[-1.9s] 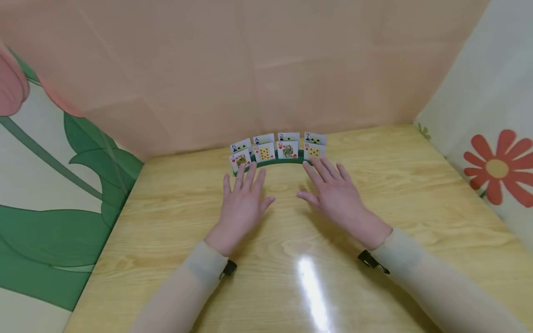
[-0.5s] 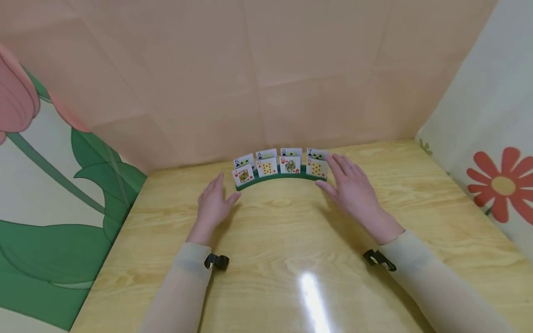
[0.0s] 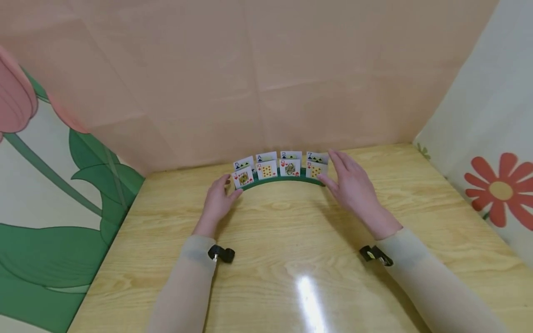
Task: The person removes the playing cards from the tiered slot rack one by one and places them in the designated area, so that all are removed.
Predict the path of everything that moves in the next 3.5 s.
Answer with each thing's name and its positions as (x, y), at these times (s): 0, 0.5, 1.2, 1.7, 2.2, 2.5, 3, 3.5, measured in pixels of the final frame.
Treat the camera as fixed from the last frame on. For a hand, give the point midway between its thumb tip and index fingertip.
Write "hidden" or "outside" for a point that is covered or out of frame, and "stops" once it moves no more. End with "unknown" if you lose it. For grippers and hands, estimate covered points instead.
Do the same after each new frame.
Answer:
seven of spades playing card: (317, 159) (317, 159) (317, 159) (317, 159) (318, 159) (319, 159) (326, 152) (318, 150)
right hand: (334, 163) (334, 157) (332, 150) (333, 152) (333, 155) (334, 155) (344, 144) (338, 141)

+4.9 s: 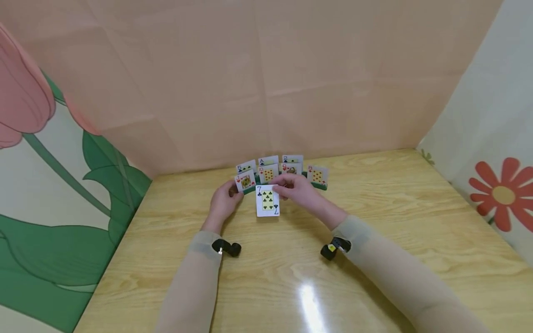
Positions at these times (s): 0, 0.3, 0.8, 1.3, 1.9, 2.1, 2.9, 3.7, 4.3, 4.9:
seven of spades playing card: (267, 201) (263, 208) (257, 213) stops
right hand: (281, 187) (276, 195) (271, 201) (269, 203) (268, 203) (268, 204) (268, 204) (269, 203) (270, 202) (282, 196)

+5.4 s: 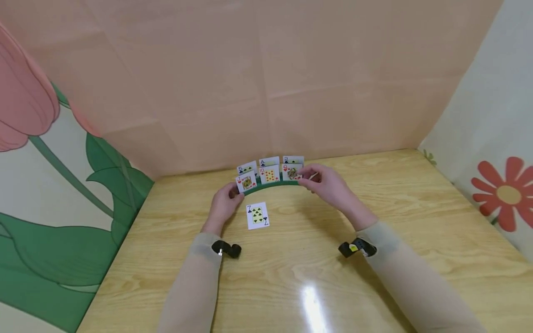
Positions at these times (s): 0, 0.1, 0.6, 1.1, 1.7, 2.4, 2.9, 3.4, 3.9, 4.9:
eight of diamonds playing card: (316, 177) (316, 177) (316, 177) (316, 177) (316, 177) (319, 175) (321, 172) (319, 168) (310, 168) (288, 186)
right hand: (308, 178) (313, 174) (329, 165) (335, 164) (335, 168) (337, 169) (340, 164) (340, 159) (332, 158) (307, 176)

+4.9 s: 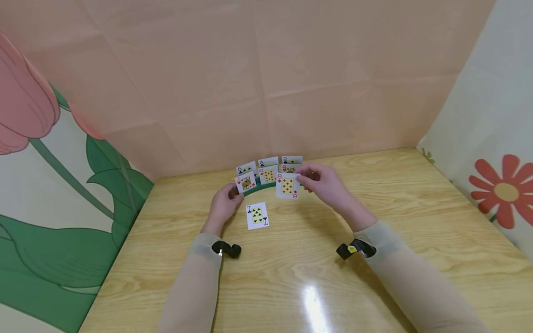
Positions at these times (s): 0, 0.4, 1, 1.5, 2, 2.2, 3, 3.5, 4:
eight of diamonds playing card: (287, 186) (279, 196) (266, 218) (261, 236) (262, 244) (262, 245) stops
right hand: (306, 176) (296, 186) (281, 205) (276, 221) (276, 228) (275, 229) (276, 234) stops

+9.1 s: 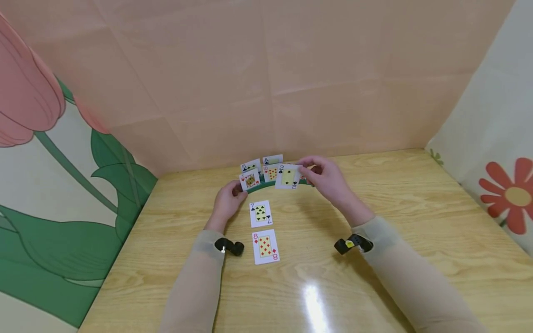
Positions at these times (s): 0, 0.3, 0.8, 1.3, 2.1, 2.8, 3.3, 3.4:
two of spades playing card: (288, 177) (284, 190) (283, 202) (283, 208) stops
right hand: (308, 167) (301, 177) (298, 189) (298, 194) stops

